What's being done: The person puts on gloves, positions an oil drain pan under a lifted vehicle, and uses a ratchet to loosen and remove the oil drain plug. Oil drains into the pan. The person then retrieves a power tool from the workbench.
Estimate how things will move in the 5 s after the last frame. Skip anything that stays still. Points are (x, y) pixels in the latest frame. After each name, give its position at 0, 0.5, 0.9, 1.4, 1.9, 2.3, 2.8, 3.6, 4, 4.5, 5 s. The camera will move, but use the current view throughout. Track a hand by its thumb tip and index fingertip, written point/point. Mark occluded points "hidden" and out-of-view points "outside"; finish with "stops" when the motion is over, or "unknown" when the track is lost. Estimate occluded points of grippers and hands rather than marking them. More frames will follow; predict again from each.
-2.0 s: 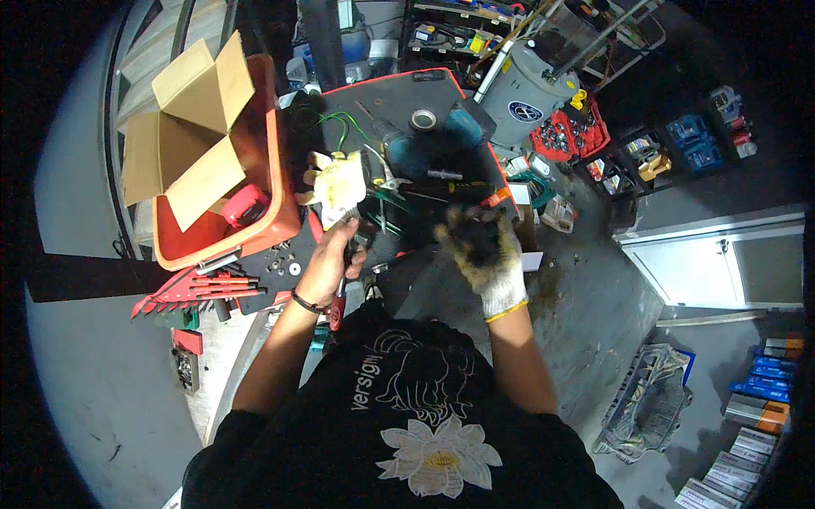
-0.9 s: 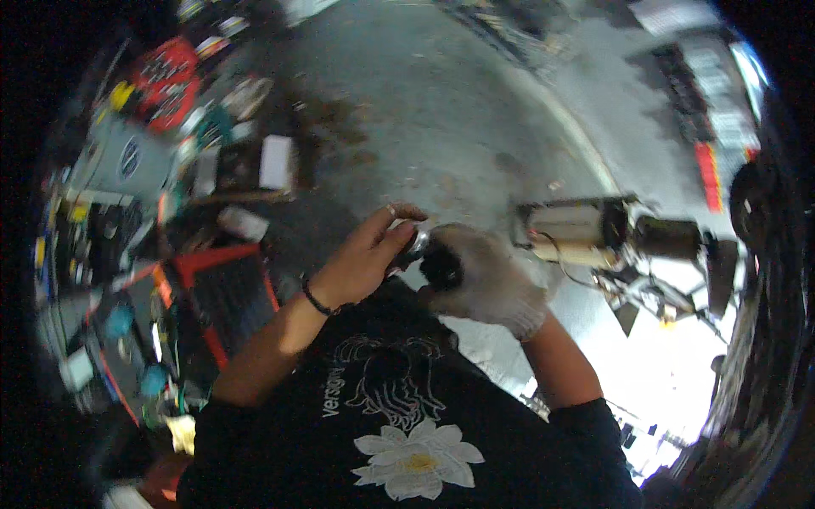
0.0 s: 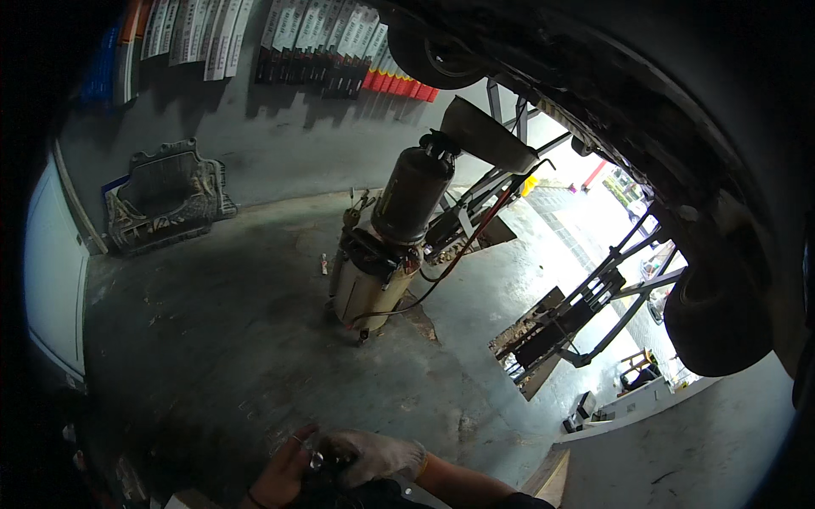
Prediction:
red-handled ratchet wrench: (313, 462) (322, 362) (354, 291) (424, 260) (481, 167) (510, 50) (516, 51) (621, 45) (515, 56) (617, 56) (531, 69)
black oil filter cup socket: (337, 456) (348, 356) (358, 250) (415, 210) (462, 143) (518, 38) (535, 34) (560, 30) (563, 31) (566, 33) hidden
left hand: (306, 445)/(316, 430) (320, 347)/(333, 340) (348, 271)/(353, 261) (421, 220)/(434, 207) (452, 158)/(484, 132) (518, 51)/(523, 29) (560, 26)/(561, 13) (557, 29)/(559, 16) (565, 45)/(568, 34) (566, 42)/(568, 29) (566, 39)/(569, 27)
right hand: (351, 482)/(316, 456) (375, 325)/(344, 334) (329, 316)/(344, 321) (409, 261)/(402, 260) (470, 167)/(471, 175) (499, 55)/(513, 46) (505, 39)/(521, 42) (613, 55)/(640, 57) (485, 78)/(507, 75) (599, 65)/(634, 71) (507, 79)/(516, 85)

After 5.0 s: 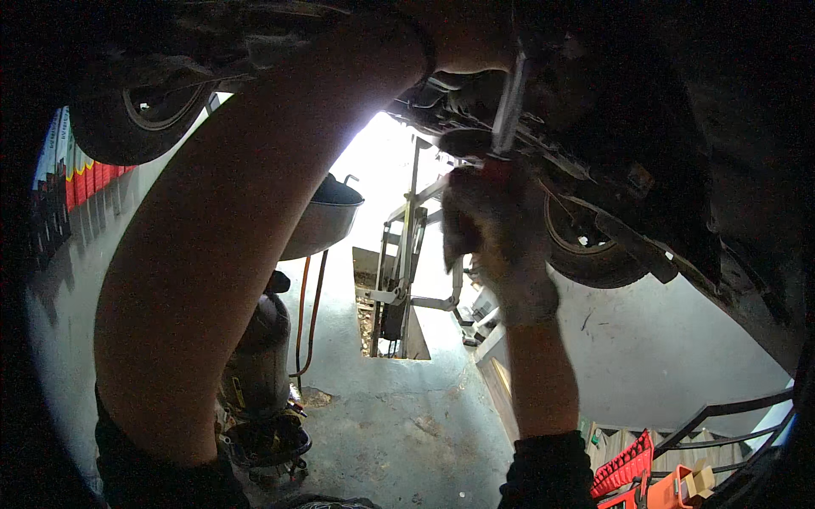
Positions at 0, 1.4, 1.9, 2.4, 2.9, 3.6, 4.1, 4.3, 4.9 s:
red-handled ratchet wrench: (502, 143) (530, 131) (467, 100) (295, 70) (312, 24) (362, 16) (415, 35) (426, 28) (394, 59)
left hand: (519, 46)/(521, 19) (537, 57)/(509, 19) (443, 16)/(451, 4) (515, 11)/outside outside outside outside outside outside
right hand: (449, 177)/(438, 168) (463, 192)/(442, 198) (394, 130)/(375, 144) (238, 55)/(242, 20) (269, 45)/(225, 50) (378, 27)/(279, 114) (432, 39)/(334, 158) (431, 37)/(353, 156) (407, 45)/(334, 151)

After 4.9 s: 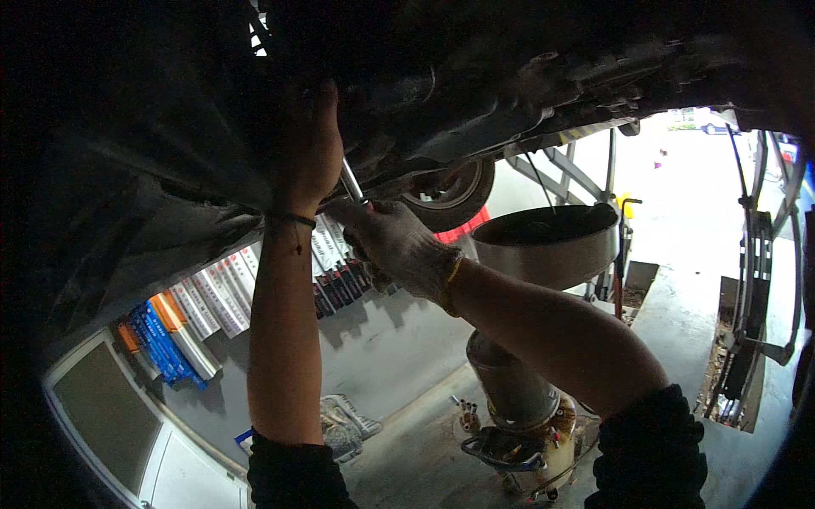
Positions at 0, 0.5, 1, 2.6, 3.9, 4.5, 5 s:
red-handled ratchet wrench: (357, 193) (332, 190) (329, 186) (332, 180) (329, 193) (329, 190) (319, 185)
left hand: (349, 114)/(310, 78) (325, 99)/(305, 71) (318, 89)/(310, 74) (316, 76)/(321, 101) (316, 85)/(322, 112) (310, 87)/(323, 119) (308, 96)/(307, 112)
right hand: (338, 199)/(356, 245) (316, 214)/(329, 234) (306, 202)/(304, 204) (313, 207)/(323, 216) (320, 214)/(330, 240) (318, 208)/(332, 242) (299, 187)/(303, 179)

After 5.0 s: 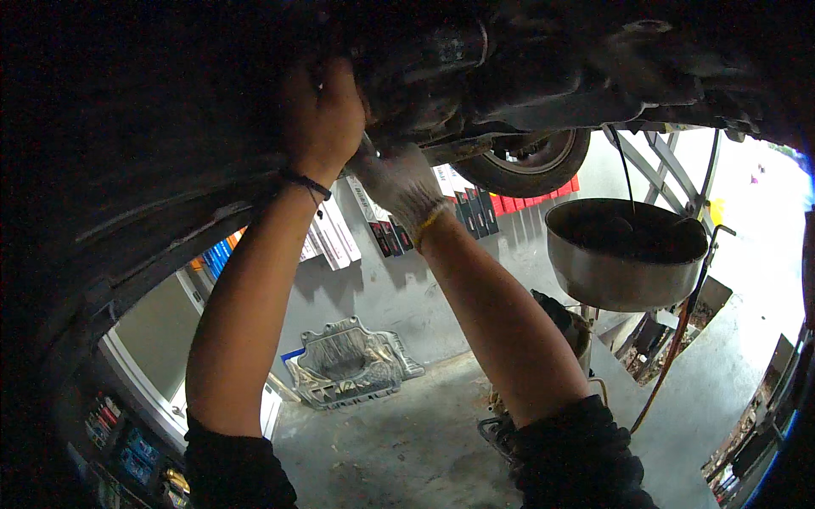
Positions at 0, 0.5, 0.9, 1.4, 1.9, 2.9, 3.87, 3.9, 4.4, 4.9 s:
red-handled ratchet wrench: (369, 148) (378, 157) (380, 157) (384, 159) (376, 166) (389, 165) (376, 151) stops
left hand: (337, 58)/(345, 72) (349, 60)/(335, 58) (352, 56)/(350, 74) (346, 46)/(361, 75) (355, 83)/(357, 88) (381, 52)/(387, 77) (346, 71)/(329, 61) (345, 69)/(329, 64) (346, 62)/(352, 65) (350, 64)/(360, 82)
right hand: (344, 151)/(354, 138) (347, 177)/(362, 189) (362, 183)/(370, 183) (366, 192)/(376, 205) (357, 203)/(368, 215) (371, 204)/(381, 219) (353, 177)/(358, 181) (353, 178)/(359, 180) (342, 176)/(362, 188) (351, 177)/(365, 188)

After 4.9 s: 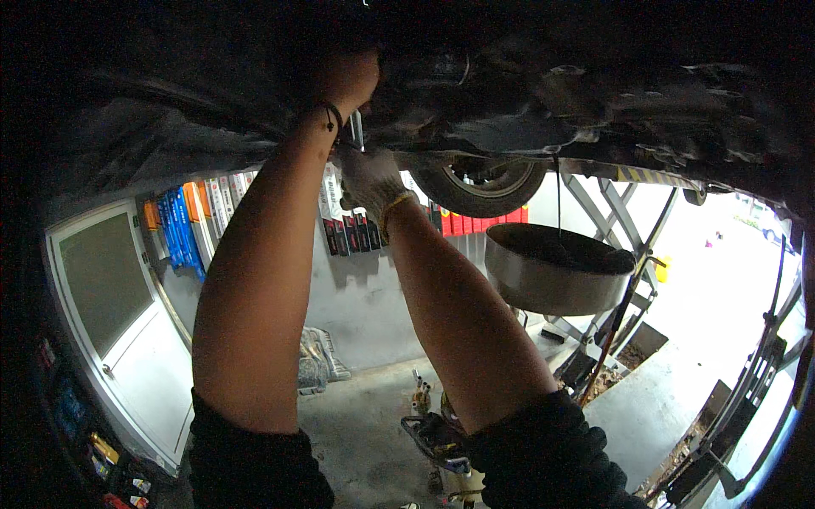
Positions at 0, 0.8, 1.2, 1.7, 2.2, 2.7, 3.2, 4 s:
left hand: (364, 62)/(366, 78) (382, 34)/(388, 54) (384, 41)/(379, 67) (371, 50)/(362, 44) (357, 67)/(349, 54) (370, 58)/(369, 63) (382, 51)/(381, 47) (358, 80)/(368, 52)
right hand: (335, 154)/(341, 168) (343, 167)/(344, 179) (343, 173)/(344, 184) (328, 130)/(336, 140) (334, 150)/(345, 172) (341, 159)/(341, 179) (337, 170)/(341, 182) (320, 169)/(328, 177)

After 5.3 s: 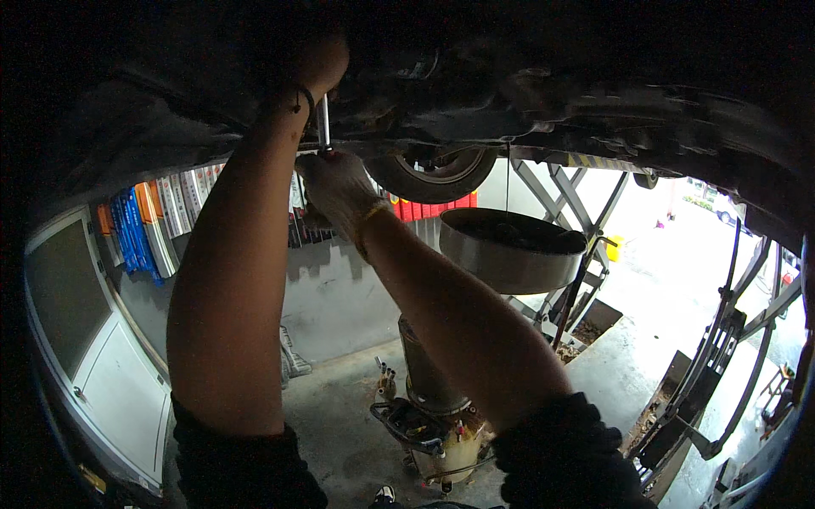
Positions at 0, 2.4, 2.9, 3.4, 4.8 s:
red-handled ratchet wrench: (323, 135) (310, 139) (336, 135) (339, 129) (342, 130)
wheeled oil drain tank with catch pan: (430, 363) (445, 347) (450, 344) (451, 361) (444, 422)
left hand: (335, 43)/(332, 48) (330, 21)/(347, 1) (362, 28)/(374, 21) (343, 2)/outside (345, 16)/outside
right hand: (302, 172)/(300, 183) (390, 437)/(396, 441) (389, 434)/(400, 441) (404, 468)/(410, 469) outside

